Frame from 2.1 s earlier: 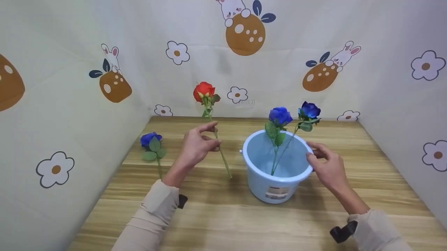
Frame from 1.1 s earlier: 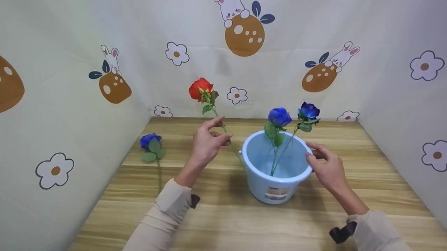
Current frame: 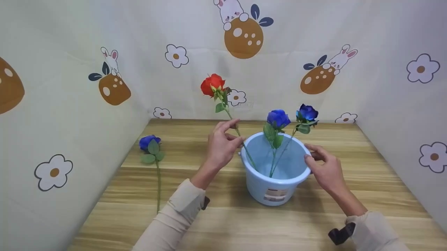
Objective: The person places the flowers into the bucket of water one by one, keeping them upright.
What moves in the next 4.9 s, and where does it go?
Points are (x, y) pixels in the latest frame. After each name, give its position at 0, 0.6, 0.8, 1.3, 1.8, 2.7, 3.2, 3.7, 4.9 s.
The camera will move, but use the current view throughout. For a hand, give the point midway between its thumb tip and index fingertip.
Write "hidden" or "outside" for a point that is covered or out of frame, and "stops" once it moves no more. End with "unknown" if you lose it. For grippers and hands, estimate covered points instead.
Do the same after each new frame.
red rose: (225, 105) (235, 107) (240, 107) (247, 109) (252, 111) (258, 118) (253, 125) (252, 128) (252, 129)
left hand: (240, 131) (249, 138) (251, 140) (257, 142) (261, 144) (265, 150) (264, 158) (264, 161) (249, 146)

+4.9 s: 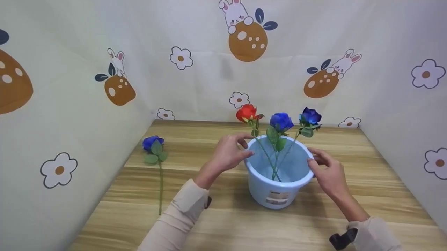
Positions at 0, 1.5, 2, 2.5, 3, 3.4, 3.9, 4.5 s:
left hand: (251, 148) (200, 154) (177, 157) (163, 165) (162, 171) (163, 174) (162, 176) (160, 179)

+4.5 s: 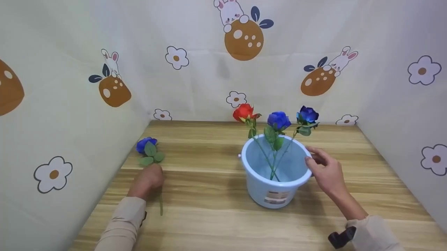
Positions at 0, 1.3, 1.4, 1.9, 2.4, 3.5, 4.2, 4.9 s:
blue rose: (154, 160) (164, 152) (166, 151) (174, 145) (182, 140) (202, 123) (206, 108) (222, 103)
left hand: (157, 181) (169, 168) (173, 167) (179, 162) (187, 158) (210, 144) (220, 130) (238, 127)

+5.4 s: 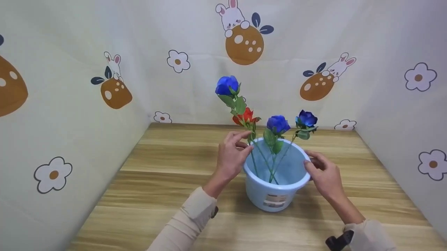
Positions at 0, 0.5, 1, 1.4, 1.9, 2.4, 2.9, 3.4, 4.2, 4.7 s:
blue rose: (239, 113) (243, 124) (241, 131) (244, 126) (237, 130) (241, 130) (239, 133) (242, 135) (242, 141) (242, 141)
left hand: (250, 141) (252, 151) (253, 154) (251, 152) (248, 151) (249, 149) (247, 148) (248, 150) (252, 155) (254, 156)

